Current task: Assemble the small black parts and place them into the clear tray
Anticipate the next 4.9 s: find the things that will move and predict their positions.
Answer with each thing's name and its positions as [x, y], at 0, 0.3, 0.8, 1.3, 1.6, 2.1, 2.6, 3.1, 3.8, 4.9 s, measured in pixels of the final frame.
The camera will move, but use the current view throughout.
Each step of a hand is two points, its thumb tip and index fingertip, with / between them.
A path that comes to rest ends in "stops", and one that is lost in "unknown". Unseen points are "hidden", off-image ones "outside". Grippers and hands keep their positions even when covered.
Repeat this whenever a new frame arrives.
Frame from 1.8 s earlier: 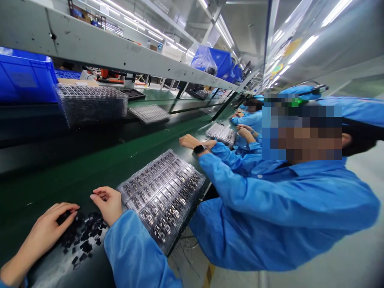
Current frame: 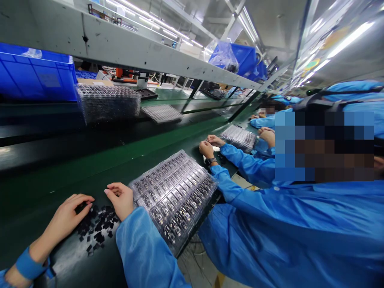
small black circuit board: hidden hidden hidden hidden hidden hidden hidden [89, 152] [89, 152] [67, 160]
left hand: [92, 205]/[93, 201] [91, 206]/[93, 202] [92, 206]/[93, 202] [91, 206]/[93, 202] [92, 206]/[92, 202] [91, 207]/[92, 202] [83, 195]/[84, 191] [60, 167]/[61, 165] [61, 238]/[69, 236] [74, 165]/[68, 159]

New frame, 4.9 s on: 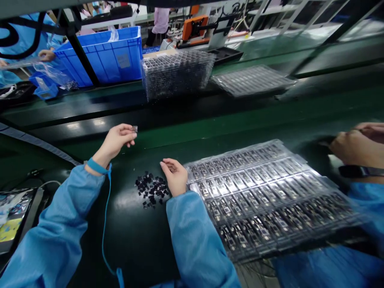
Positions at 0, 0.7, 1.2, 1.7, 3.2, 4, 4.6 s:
small black circuit board: [134, 129] [150, 169] [150, 169] [151, 170] [163, 168] [218, 208] [214, 209]
small black square part: [161, 162] [154, 170] [154, 169] [154, 170] hidden hidden hidden
left hand: [139, 136]/[135, 130] [152, 174]/[151, 171] [153, 175]/[152, 172] [153, 176]/[152, 171] [143, 171]/[143, 161] [135, 158]/[137, 154] [135, 158]/[137, 155]
right hand: [162, 163]/[163, 160] [153, 170]/[159, 165] [154, 171]/[159, 165] [154, 171]/[160, 165] [161, 177]/[164, 174] [215, 213]/[225, 226] [282, 243]/outside

